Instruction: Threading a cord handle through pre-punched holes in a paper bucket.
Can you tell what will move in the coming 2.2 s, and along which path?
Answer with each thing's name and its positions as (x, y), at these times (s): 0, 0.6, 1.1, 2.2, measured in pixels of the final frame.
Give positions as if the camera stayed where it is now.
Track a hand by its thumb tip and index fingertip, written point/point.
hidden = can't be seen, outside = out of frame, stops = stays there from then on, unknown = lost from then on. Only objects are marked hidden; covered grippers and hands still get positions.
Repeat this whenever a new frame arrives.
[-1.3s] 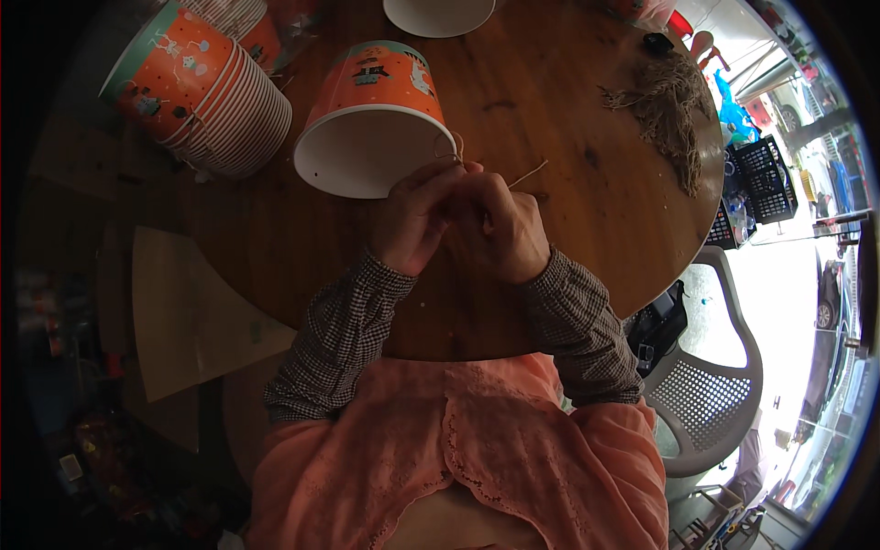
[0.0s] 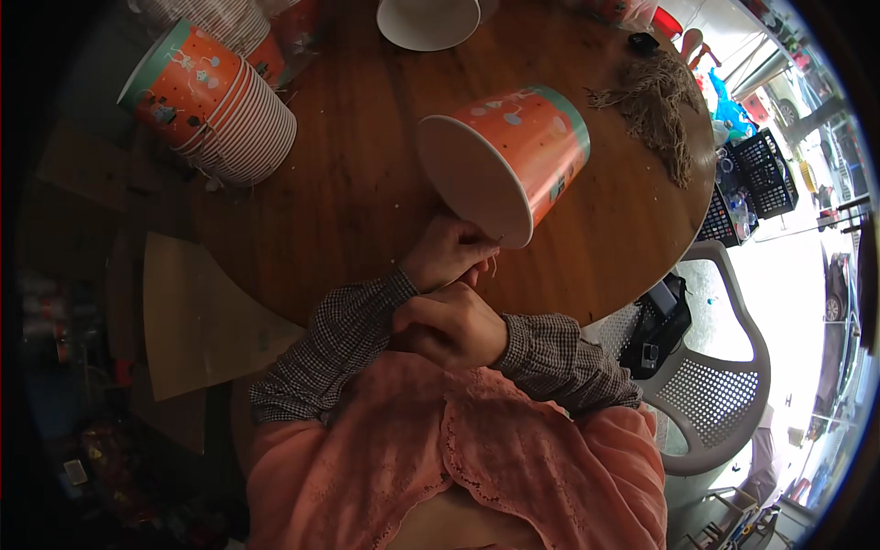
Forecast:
orange paper bucket: (503, 162) (528, 202) (491, 193) (398, 201)
piece of twine cord: (474, 275) (447, 315) (553, 190) (548, 140)
left hand: (500, 243)/(496, 253) (432, 191)/(423, 188) (423, 169)/(424, 162) (351, 144)/(358, 136)
right hand: (423, 331)/(406, 326) (474, 371)/(451, 374) (589, 189)/(576, 171) (693, 165)/(684, 149)

